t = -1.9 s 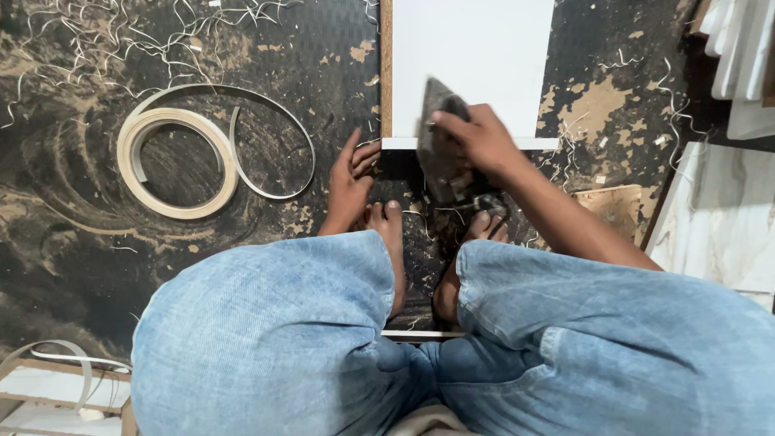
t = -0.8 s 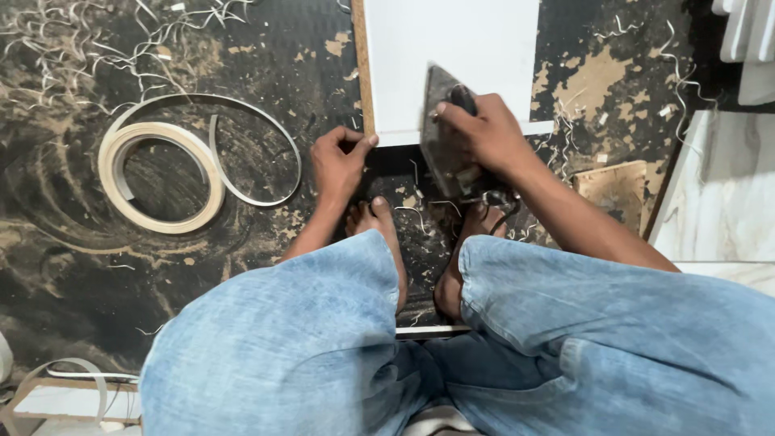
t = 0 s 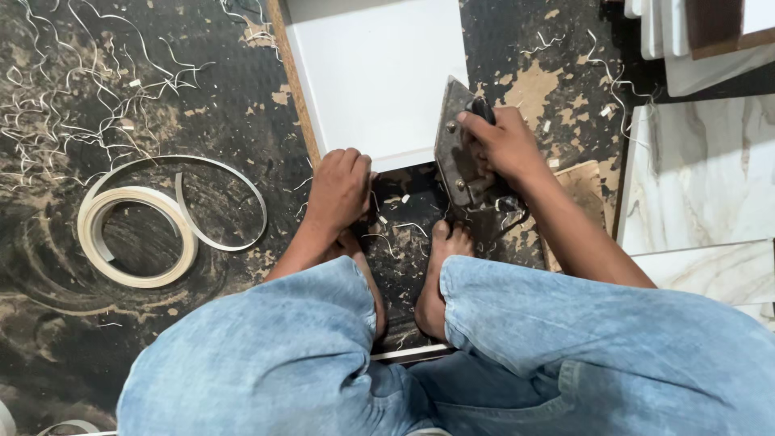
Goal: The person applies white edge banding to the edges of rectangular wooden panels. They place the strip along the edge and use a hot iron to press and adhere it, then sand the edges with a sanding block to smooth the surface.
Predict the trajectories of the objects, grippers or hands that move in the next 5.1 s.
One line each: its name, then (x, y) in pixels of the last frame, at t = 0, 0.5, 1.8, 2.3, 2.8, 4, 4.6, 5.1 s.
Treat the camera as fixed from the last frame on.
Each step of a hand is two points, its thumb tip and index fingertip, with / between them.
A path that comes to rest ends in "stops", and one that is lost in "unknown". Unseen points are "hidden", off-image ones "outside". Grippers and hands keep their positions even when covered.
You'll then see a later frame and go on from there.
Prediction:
dark metal clothes iron: (467, 148) (468, 155) (560, 193) (581, 210) stops
white wooden drawer panel: (375, 79) (372, 83) (372, 86) (407, 76) (372, 82) (372, 96) (396, 59) (387, 81)
left hand: (371, 175)/(365, 165) (392, 171)/(381, 166) (476, 161)/(467, 151) (473, 159)/(469, 148) (462, 161)/(464, 149) (329, 145)/(311, 108) (287, 213)/(289, 183) (341, 191)/(333, 181)
right hand: (461, 118)/(472, 143) (457, 123)/(471, 149) (564, 160)/(568, 183) (557, 165)/(577, 157) (471, 159)/(471, 145) (442, 122)/(451, 133) (376, 173)/(386, 131) (381, 198)/(371, 184)

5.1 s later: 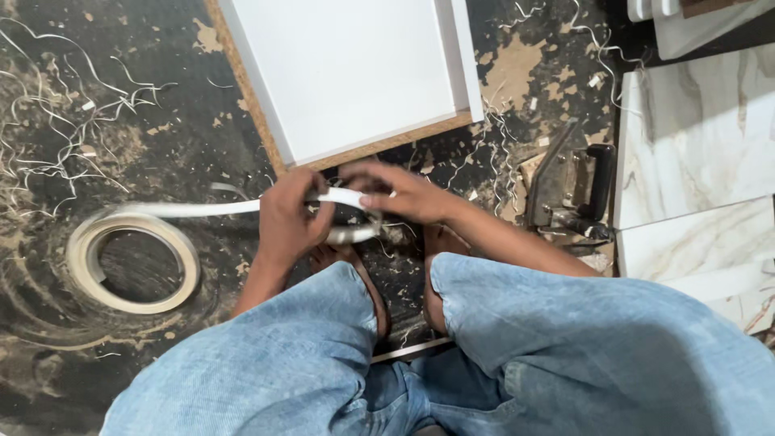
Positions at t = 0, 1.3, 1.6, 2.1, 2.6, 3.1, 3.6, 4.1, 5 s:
dark metal clothes iron: (572, 188) (572, 188) (572, 188) (561, 180) (495, 129) (473, 124) (467, 122) (432, 129) (334, 155)
roll of white edge banding: (133, 263) (160, 265) (164, 262) (159, 264) (155, 263) (152, 265) (153, 265) (150, 266) (144, 264)
left hand: (323, 198)/(314, 188) (436, 146)/(441, 124) (443, 138)/(449, 127) (452, 136)/(442, 135) (444, 137)/(444, 128) (417, 144)/(421, 131) (412, 145)/(418, 130) (381, 152)/(380, 141) (291, 178)/(282, 170)
right hand: (366, 201)/(355, 185) (461, 129)/(461, 116) (517, 124)/(537, 103) (567, 148)/(568, 169) (492, 89)/(508, 123) (467, 85)/(486, 119) (461, 84)/(481, 123) (418, 98)/(439, 128) (305, 128)/(333, 157)

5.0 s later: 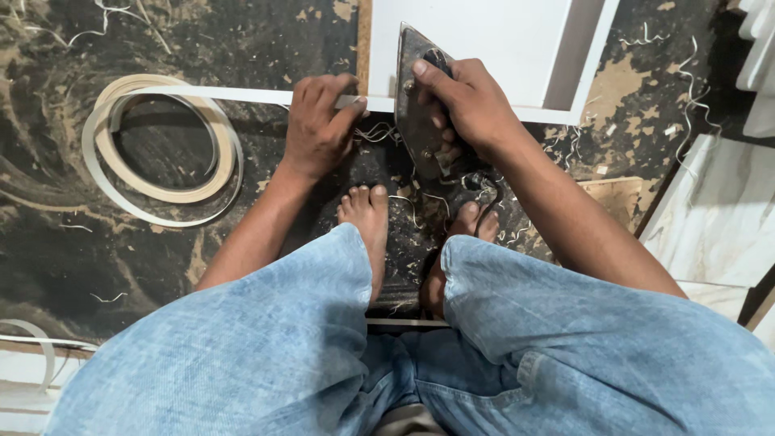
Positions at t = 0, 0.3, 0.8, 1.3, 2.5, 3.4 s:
dark metal clothes iron: (430, 107) (403, 104) (396, 103) (390, 104) (397, 104) (485, 117)
left hand: (366, 113)/(362, 100) (357, 110)/(357, 102) (357, 108)/(356, 100) (358, 111)/(357, 100) (339, 134)/(354, 96) (410, 122)/(414, 97)
right hand: (419, 65)/(427, 108) (392, 62)/(402, 107) (390, 61)/(400, 106) (392, 59)/(403, 102) (390, 60)/(403, 104) (469, 73)/(473, 115)

